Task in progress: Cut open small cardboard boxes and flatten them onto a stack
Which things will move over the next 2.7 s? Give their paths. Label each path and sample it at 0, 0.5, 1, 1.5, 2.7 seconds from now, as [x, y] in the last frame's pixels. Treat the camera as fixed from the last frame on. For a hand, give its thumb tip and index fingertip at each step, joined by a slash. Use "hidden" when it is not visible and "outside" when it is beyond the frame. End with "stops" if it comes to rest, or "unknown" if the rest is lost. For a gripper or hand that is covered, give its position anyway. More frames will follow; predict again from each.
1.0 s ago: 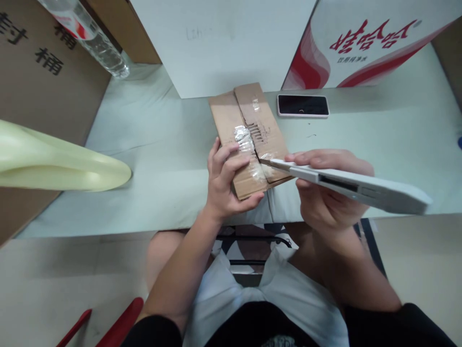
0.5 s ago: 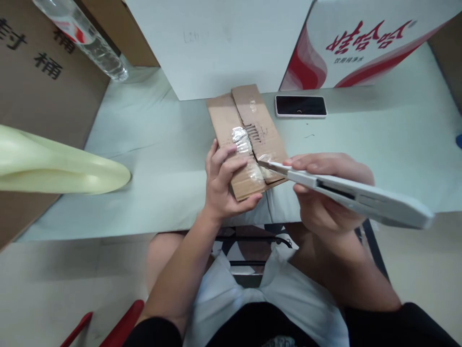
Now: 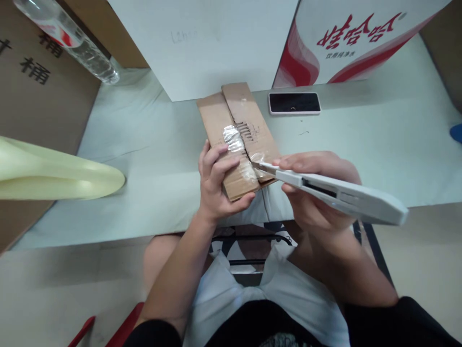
white utility knife: [323, 188] [320, 183] [315, 180] [322, 183] [404, 115]
right hand: [269, 189]/[280, 171] [271, 189]/[281, 171] [272, 189]/[282, 169] [276, 190]/[286, 172] [346, 152]/[338, 130]

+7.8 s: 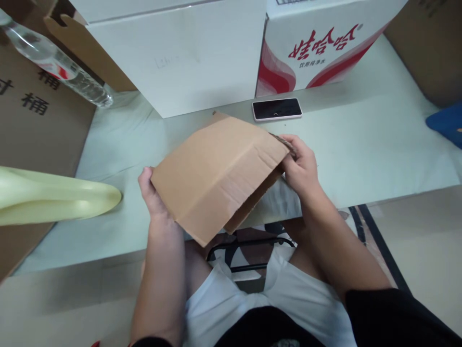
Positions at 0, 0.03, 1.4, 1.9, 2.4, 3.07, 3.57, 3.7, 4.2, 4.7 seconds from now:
small taped cardboard box with black print: [220, 176] [220, 176] [206, 176] [204, 182] [210, 190] [221, 187] [234, 48] [271, 42] outside [385, 58]
left hand: [147, 163]/[168, 167] [146, 163]/[169, 165] [133, 179]/[159, 180] [133, 187]/[142, 169] [140, 191]/[158, 157] [122, 180]/[151, 156] [119, 174]/[149, 155] [122, 175]/[150, 155] [123, 176]/[146, 162] [133, 171]/[160, 166]
right hand: [274, 153]/[272, 142] [275, 151]/[273, 142] [226, 234]/[233, 226] [247, 172]/[247, 149] [244, 174]/[245, 152] [280, 168]/[270, 161] [318, 132]/[305, 131] [332, 125]/[322, 120] outside [376, 77]/[371, 83]

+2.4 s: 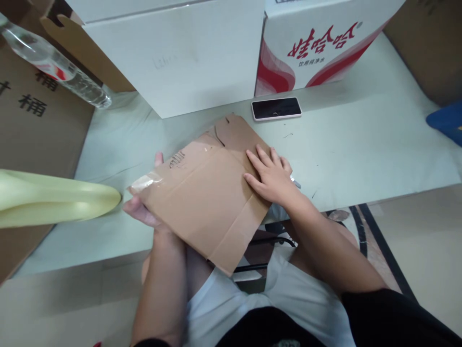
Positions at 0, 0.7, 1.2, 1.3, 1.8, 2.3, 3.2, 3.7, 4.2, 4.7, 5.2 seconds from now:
small taped cardboard box with black print: [209, 191] [220, 187] [233, 47] [269, 41] outside [384, 56] stops
left hand: [139, 193]/[156, 158] [121, 182]/[149, 157] [117, 176]/[148, 156] [120, 177]/[148, 156] [121, 177]/[144, 163] [132, 172]/[158, 167] [211, 184]/[211, 189] [207, 180]/[207, 188] [206, 184]/[206, 192] [205, 186]/[205, 196] [119, 181]/[137, 180]
right hand: [243, 174]/[245, 152] [280, 168]/[270, 161] [317, 132]/[305, 131] [332, 125]/[321, 119] outside [376, 76]/[371, 81] [252, 346]/[240, 331] [253, 340]/[251, 341] [239, 312]/[252, 306] [236, 311]/[239, 303] [130, 200]/[156, 207]

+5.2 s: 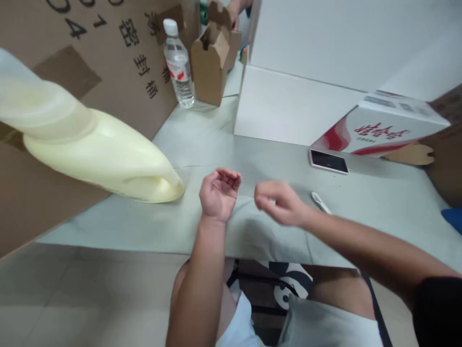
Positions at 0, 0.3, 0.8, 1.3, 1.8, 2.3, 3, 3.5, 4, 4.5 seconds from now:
small brown cardboard box with notched flaps: [212, 66] [212, 66] [212, 66] [218, 86] [223, 103] [249, 132] [254, 150] [255, 166] [237, 145] [260, 153]
left hand: [220, 176]/[230, 180] [196, 176]/[195, 176] [203, 181]/[198, 182] [208, 183]/[200, 184] [218, 187]/[206, 189] [244, 188]/[242, 192] [326, 235]/[317, 234] [285, 203]/[283, 193] [251, 182]/[241, 170] [274, 191]/[262, 184]
right hand: [252, 199]/[266, 213] [220, 117]/[232, 135] [220, 99]/[220, 112] unknown

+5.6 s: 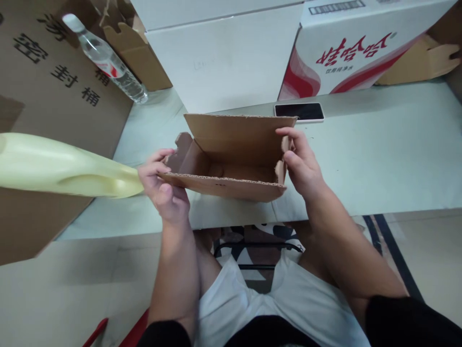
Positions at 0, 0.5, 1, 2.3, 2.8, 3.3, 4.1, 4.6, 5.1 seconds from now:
white utility knife: [302, 176] [302, 176] [302, 176] [302, 176] [317, 133] [327, 143] [303, 151] [300, 149] [301, 145]
small brown cardboard box with notched flaps: [227, 159] [235, 166] [221, 151] [238, 153] stops
left hand: [170, 183]/[165, 173] [203, 169]/[184, 151] [165, 162]/[173, 155] [231, 183]/[239, 166] stops
right hand: [282, 156]/[273, 133] [287, 158]/[269, 160] [278, 146]/[264, 137] [283, 153]/[277, 146] [309, 130]/[304, 128] [298, 157]/[305, 130] [283, 163]/[284, 139] [284, 161]/[278, 142] [285, 160]/[273, 142]

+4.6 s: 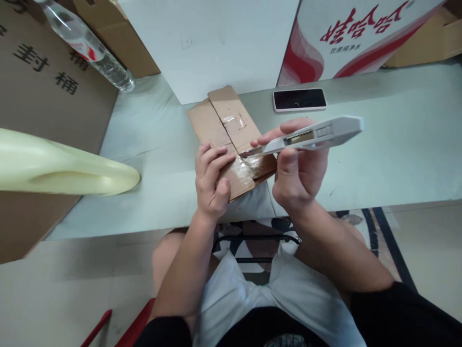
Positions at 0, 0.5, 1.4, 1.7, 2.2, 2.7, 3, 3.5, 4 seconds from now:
white utility knife: [303, 138] [303, 133] [291, 136] [312, 133] [291, 131] [312, 125] [309, 127] [317, 134] [303, 118]
right hand: [284, 153]/[277, 130] [285, 150]/[271, 130] [276, 157]/[259, 138] [298, 153]/[282, 125] [281, 148]/[259, 132] [300, 137]/[286, 111] [291, 144]/[275, 119] [301, 155]/[282, 126] [262, 151]/[256, 137]

